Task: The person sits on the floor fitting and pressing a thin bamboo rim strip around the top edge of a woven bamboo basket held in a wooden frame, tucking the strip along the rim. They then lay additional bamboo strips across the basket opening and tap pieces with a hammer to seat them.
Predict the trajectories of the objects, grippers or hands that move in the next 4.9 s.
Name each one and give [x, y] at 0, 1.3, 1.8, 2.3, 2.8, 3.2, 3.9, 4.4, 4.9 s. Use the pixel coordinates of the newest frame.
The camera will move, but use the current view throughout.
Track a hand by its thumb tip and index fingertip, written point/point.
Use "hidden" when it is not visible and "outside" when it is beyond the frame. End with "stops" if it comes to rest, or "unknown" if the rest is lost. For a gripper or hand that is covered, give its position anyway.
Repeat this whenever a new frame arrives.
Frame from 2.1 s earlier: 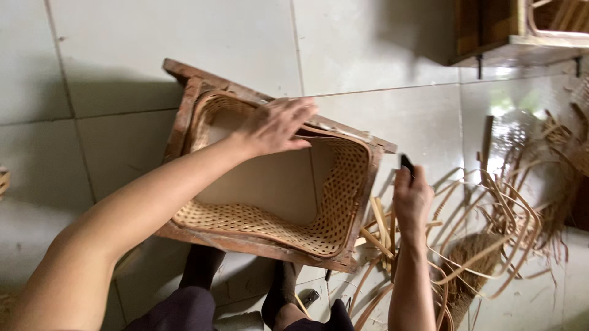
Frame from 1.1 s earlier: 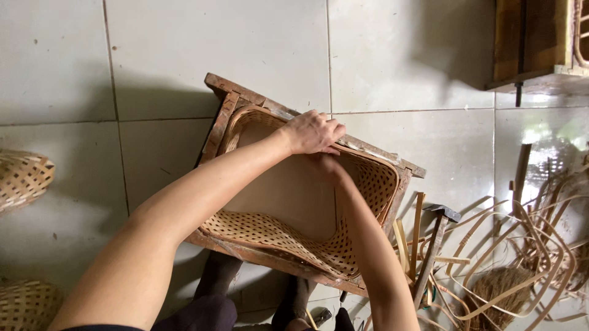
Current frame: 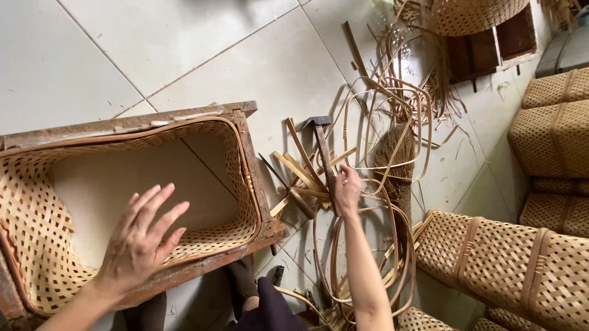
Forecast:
thin bamboo hoop: [379, 143] [406, 91] [188, 128] [139, 190] [152, 180] [151, 179] [149, 175] [148, 178] [154, 185]
left hand: [185, 233]/[185, 203] [184, 231]/[187, 214] [192, 219]/[208, 212] [201, 229]/[206, 222] [187, 232]/[191, 222] [187, 219]/[192, 210] [137, 159]/[137, 134] [121, 143]/[124, 125] [130, 148]/[133, 153]
right hand: [339, 170]/[340, 163] [379, 179]/[381, 174] [284, 144]/[278, 131] [172, 124]/[170, 124] [205, 95]/[212, 97] [213, 113]/[214, 114] [231, 126]/[218, 113] [236, 158]/[229, 143] [222, 169]/[215, 144]

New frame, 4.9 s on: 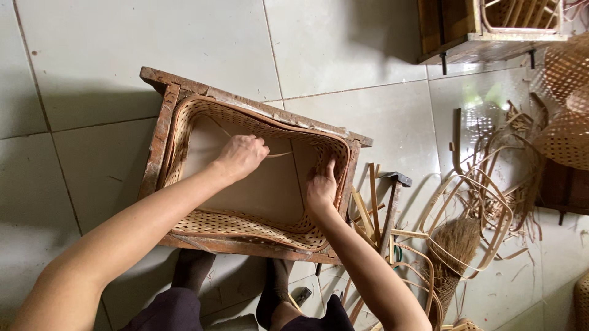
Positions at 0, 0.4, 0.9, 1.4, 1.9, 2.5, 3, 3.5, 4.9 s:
thin bamboo hoop: [258, 179] [257, 172] [254, 180] [253, 172] [254, 172] [254, 174] [256, 173] [256, 174] [255, 168]
left hand: [263, 144]/[261, 148] [264, 130]/[262, 136] [182, 197]/[192, 186] [193, 183]/[199, 168] [197, 189]/[197, 179] [194, 186]/[196, 174] [197, 194]/[196, 190] [253, 217]/[254, 215] [271, 155]/[268, 160]
right hand: [313, 192]/[316, 168] [273, 202]/[268, 190] [251, 211]/[237, 202] [249, 183]/[252, 181] [252, 182]/[255, 178] [253, 178]/[254, 175] [248, 204]/[245, 199] [307, 216]/[316, 220] [296, 131]/[277, 125]

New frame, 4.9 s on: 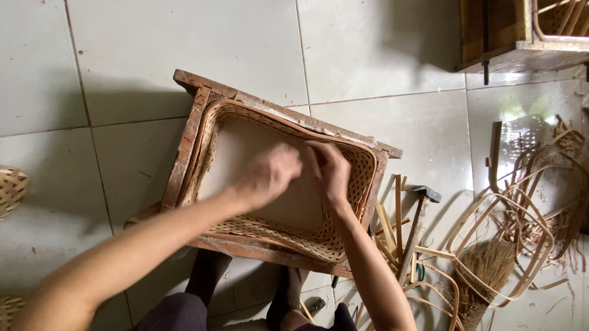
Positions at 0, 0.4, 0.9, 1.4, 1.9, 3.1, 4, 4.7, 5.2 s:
thin bamboo hoop: [499, 249] [499, 249] [499, 249] [566, 220] [360, 156] [290, 166] [290, 169] [294, 167] [297, 167]
left hand: [295, 165]/[292, 170] [307, 125]/[311, 121] [289, 141]/[291, 135] [331, 186]/[340, 162] [226, 151]/[234, 129] [214, 241]/[205, 206] [211, 241]/[206, 207] [207, 241]/[204, 208] [207, 211]/[213, 210]
right hand: [323, 143]/[304, 134] [340, 129]/[320, 99] [456, 211]/[477, 210] [433, 230]/[435, 231] [310, 235]/[269, 215] [264, 232]/[247, 218] [260, 234]/[241, 218] [260, 237]/[244, 220] [266, 235]/[251, 217]

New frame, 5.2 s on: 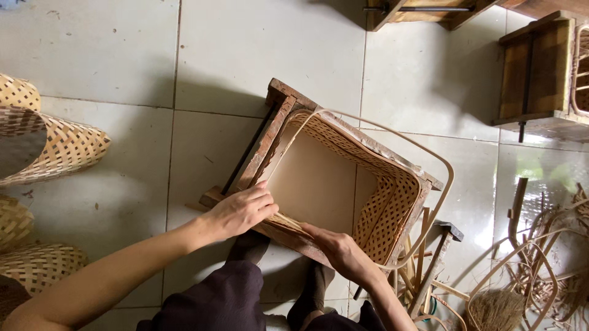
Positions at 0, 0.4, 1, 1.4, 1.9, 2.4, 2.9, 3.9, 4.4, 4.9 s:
thin bamboo hoop: [354, 186] [351, 186] [342, 182] [342, 181] [342, 181] [342, 182] [341, 184] [334, 189] stops
left hand: [264, 209]/[270, 209] [264, 219]/[261, 214] [258, 241]/[255, 207] [256, 240]/[264, 196] [250, 209]/[246, 206] [254, 241]/[258, 215] [259, 244]/[257, 217] stops
right hand: [314, 242]/[302, 223] [311, 242]/[296, 227] [306, 239]/[291, 224] [306, 238]/[290, 223] [307, 238]/[291, 222] [303, 240]/[287, 227] [420, 187]/[431, 184] [410, 213]/[418, 216] [319, 256]/[315, 243] [314, 255]/[314, 250]

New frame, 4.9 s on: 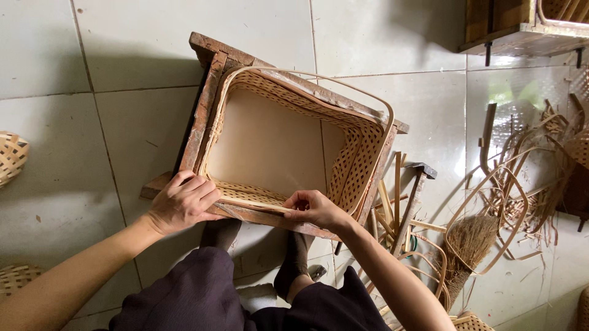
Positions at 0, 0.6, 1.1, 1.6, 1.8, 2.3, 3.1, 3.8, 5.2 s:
right hand: [286, 216]/[287, 211] [300, 210]/[303, 210] [299, 205]/[302, 206] [300, 206]/[302, 206] [289, 214]/[290, 203] [277, 210]/[279, 202] [329, 248]/[341, 200] [336, 228]/[345, 201] [351, 198]/[352, 185]

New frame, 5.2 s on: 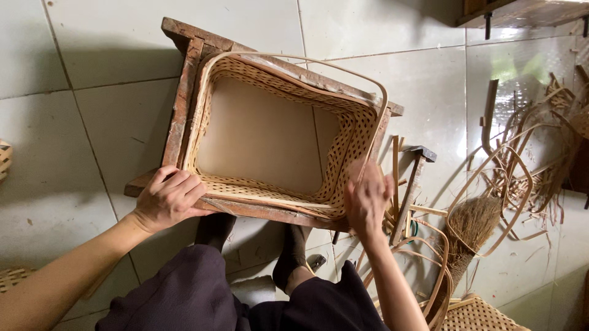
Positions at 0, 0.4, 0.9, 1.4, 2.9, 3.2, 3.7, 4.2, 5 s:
thin bamboo hoop: [287, 130] [285, 131] [286, 127] [286, 129] [301, 141] [298, 132] [286, 125] [287, 129] [282, 129]
left hand: [213, 212]/[200, 186] [210, 213]/[198, 186] [213, 209]/[203, 183] [214, 209]/[205, 182] [222, 204]/[219, 167] [217, 202]/[210, 167] [217, 205]/[201, 179] [218, 205]/[201, 180] [216, 210]/[199, 184]
right hand: [346, 185]/[347, 172] [323, 231]/[327, 205] [286, 205]/[284, 194] [294, 183]/[292, 172] [288, 214]/[270, 193] [287, 196]/[264, 185] [272, 195]/[258, 183] [272, 195]/[261, 186] [374, 129]/[376, 133]

